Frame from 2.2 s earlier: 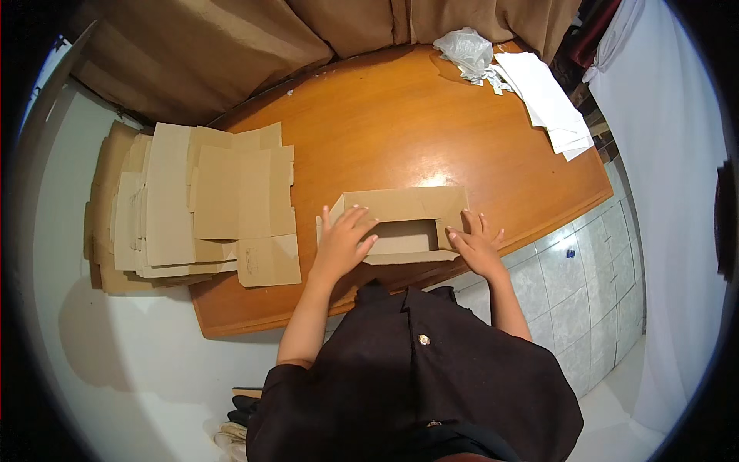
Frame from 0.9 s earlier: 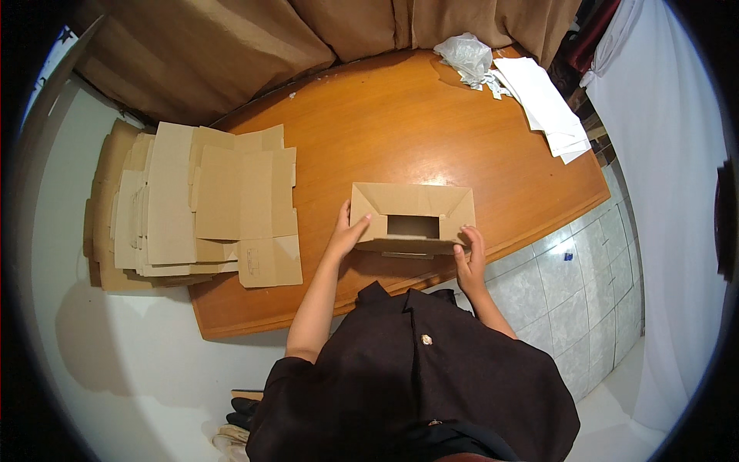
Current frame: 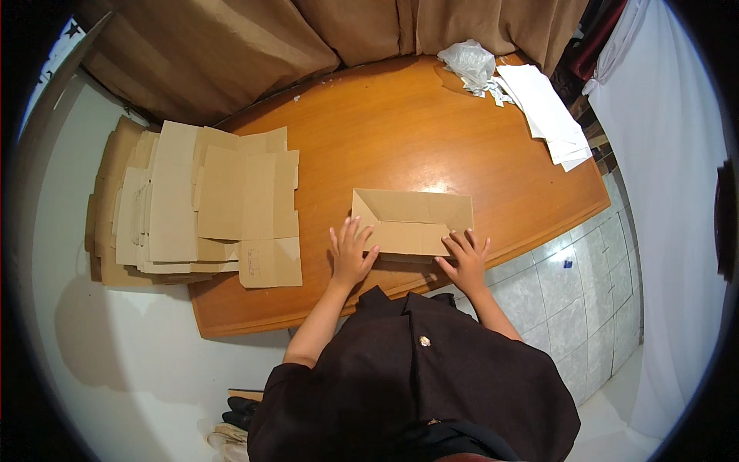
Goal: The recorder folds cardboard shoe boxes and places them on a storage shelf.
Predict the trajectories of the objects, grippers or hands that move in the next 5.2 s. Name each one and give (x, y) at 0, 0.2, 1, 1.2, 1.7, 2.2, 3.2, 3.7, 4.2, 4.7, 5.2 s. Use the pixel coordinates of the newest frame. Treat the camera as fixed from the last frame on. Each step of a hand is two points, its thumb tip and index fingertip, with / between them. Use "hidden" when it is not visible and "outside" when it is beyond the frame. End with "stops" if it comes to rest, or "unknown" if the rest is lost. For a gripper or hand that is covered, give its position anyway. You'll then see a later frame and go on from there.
brown cardboard shoe box: (412, 223) (411, 221) (381, 192) (387, 194) (397, 196) (397, 188) (418, 187) (426, 188) (462, 164) (479, 158) (492, 153)
left hand: (379, 249)/(372, 231) (349, 251)/(335, 241) (396, 238)/(411, 220) (407, 241)/(431, 233) (400, 240)/(400, 221) (325, 200)/(312, 190) (402, 236)/(396, 214) (417, 222)/(407, 210) (447, 191)/(445, 186) (462, 178)/(460, 169) (487, 165)/(486, 155)
right hand: (439, 262)/(446, 242) (452, 243)/(479, 222) (448, 211)/(462, 183) (453, 212)/(460, 178) (457, 166)/(455, 161) (453, 194)/(468, 171) (437, 230)/(442, 228) (461, 264)/(452, 244) (522, 186)/(518, 173) (539, 149)/(537, 140) (550, 139)/(552, 142)

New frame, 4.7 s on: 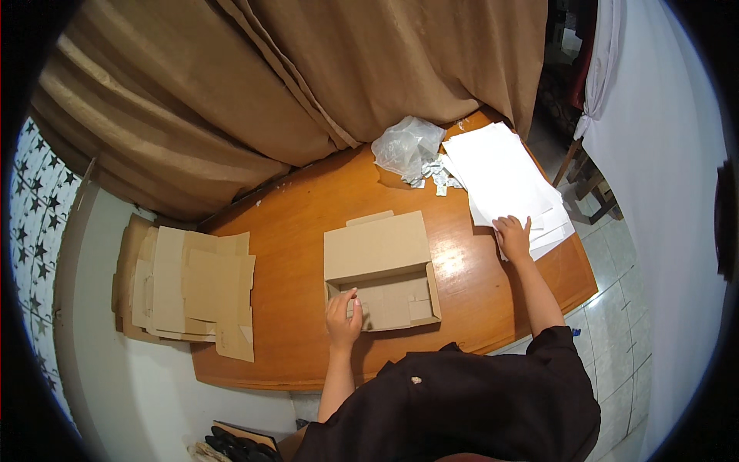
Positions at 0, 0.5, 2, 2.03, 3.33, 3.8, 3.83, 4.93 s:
white paper sheet: (500, 181) (499, 185) (377, 294) (377, 292) (398, 305) (386, 305) (387, 305) (391, 299)
left hand: (355, 301)/(355, 292) (374, 293)/(372, 282) (375, 286)/(386, 267) (377, 283)/(388, 264) (396, 312)/(412, 305) (373, 345)/(382, 323) (372, 344)/(379, 325) (375, 293)/(370, 283)
right hand: (499, 234)/(495, 223) (500, 228)/(506, 229) (414, 329)/(417, 314) (416, 327)/(418, 312) (434, 268)/(434, 258) (446, 205)/(451, 194) (446, 205)/(450, 195) (454, 237)/(455, 234)

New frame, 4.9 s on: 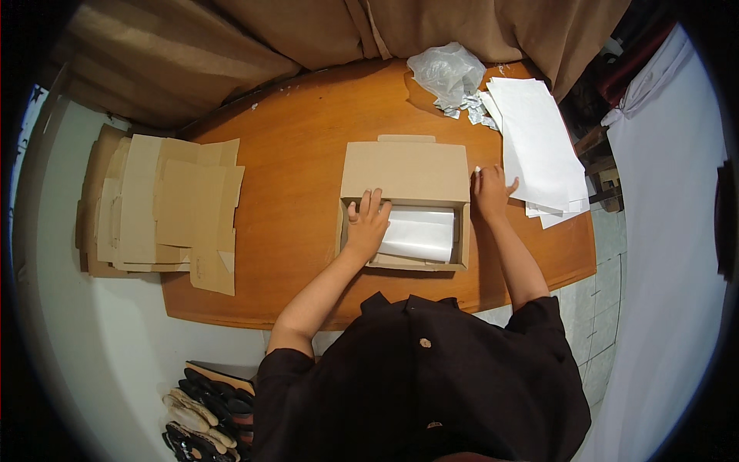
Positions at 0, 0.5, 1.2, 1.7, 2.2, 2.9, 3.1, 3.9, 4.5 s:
brown cardboard shoe box: (405, 204) (407, 202) (406, 203) (402, 226) (404, 227) (405, 224) (407, 224) (359, 231) (299, 333)
small silica gel packet: (477, 170) (403, 242) (403, 242) hidden hidden hidden hidden hidden hidden
left hand: (387, 223)/(385, 211) (388, 211)/(385, 202) (364, 268)/(361, 257) (358, 262)/(360, 258) (356, 260)/(344, 247) (363, 255)/(354, 242) (358, 255)/(353, 242) (357, 274)/(341, 251) (309, 377)/(288, 356)
right hand: (480, 178)/(481, 176) (428, 241)/(425, 235) (480, 160)/(489, 156) (445, 249)/(477, 219) (434, 262)/(456, 234) (438, 262)/(449, 242) (439, 267)/(449, 247) (420, 256)/(419, 256) (374, 366)/(372, 346)

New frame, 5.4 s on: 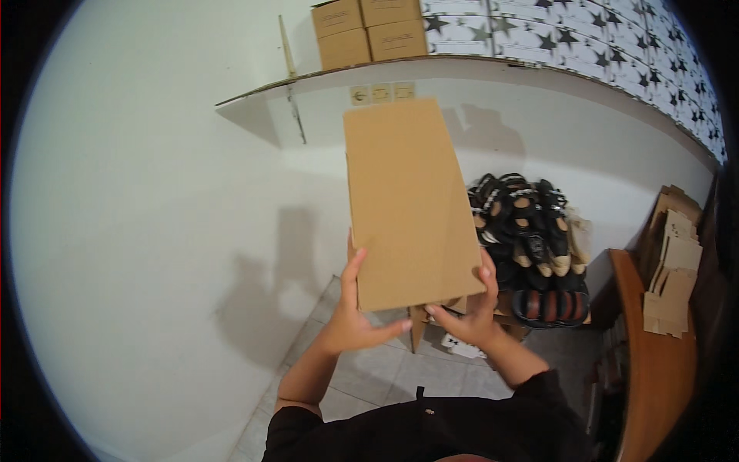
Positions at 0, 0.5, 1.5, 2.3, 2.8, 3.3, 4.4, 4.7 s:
brown cardboard shoe box: (410, 206) (294, 75) (316, 1) hidden hidden outside hidden hidden
left hand: (404, 322)/(359, 247) (298, 147)/(259, 100) outside (325, 4)/outside (325, 129)/(330, 107) (410, 239)/(422, 230) (617, 337)/(627, 329) (620, 341)/(632, 335)
right hand: (438, 299)/(478, 268) (331, 135)/(332, 98) outside (341, 13)/outside (377, 95)/(376, 68) (477, 269)/(497, 258) (630, 381)/(636, 380) (637, 394)/(642, 394)

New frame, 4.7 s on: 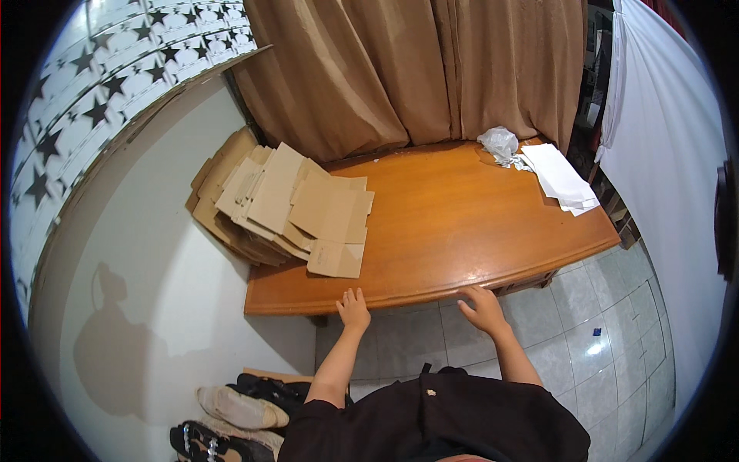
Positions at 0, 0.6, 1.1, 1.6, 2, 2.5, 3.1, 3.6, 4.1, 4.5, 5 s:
brown cardboard shoe box: (333, 218) (332, 220) (333, 213) (404, 207) (407, 206) (406, 206) (412, 201) (420, 210) (422, 222) (436, 229) (426, 241)
left hand: (364, 308)/(358, 290) (355, 290)/(350, 275) (376, 267)/(362, 257) (391, 278)/(393, 265) (405, 259)/(393, 239) (412, 251)/(406, 241) (380, 208)/(383, 207) (378, 194)/(380, 192) (372, 194)/(370, 194) (372, 239)/(382, 249) (360, 221)/(367, 219)
right hand: (461, 304)/(461, 293) (445, 253)/(443, 248) (435, 241)/(433, 237) (453, 243)/(452, 239) (458, 243)/(458, 238) (461, 246)/(461, 241) (471, 226)/(476, 216) (483, 190)/(467, 196) (472, 198)/(467, 208) (475, 209)/(470, 210) (469, 207)/(469, 203)

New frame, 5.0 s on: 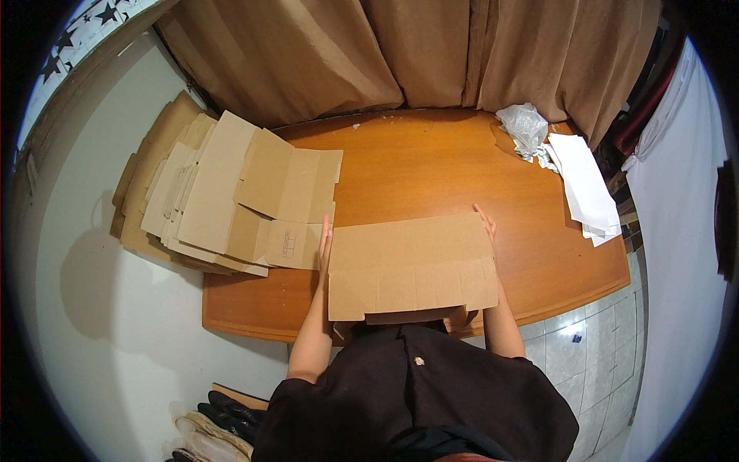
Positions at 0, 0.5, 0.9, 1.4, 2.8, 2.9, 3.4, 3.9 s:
brown cardboard shoe box: (412, 269) (411, 268) (409, 247) (413, 246) (417, 251) (422, 258) (414, 262) (413, 256)
left hand: (325, 230)/(337, 221) (336, 225)/(355, 237) (342, 231)/(362, 235) (339, 235)/(345, 228) (397, 277)/(390, 217) (394, 280)/(387, 236) (387, 287)/(371, 260) (364, 259)/(362, 243)
right hand: (476, 222)/(476, 212) (481, 228)/(468, 234) (478, 229)/(472, 226) (456, 249)/(478, 221) (483, 263)/(478, 239) (487, 262)/(490, 237) (480, 254)/(483, 237) (464, 257)/(473, 227)

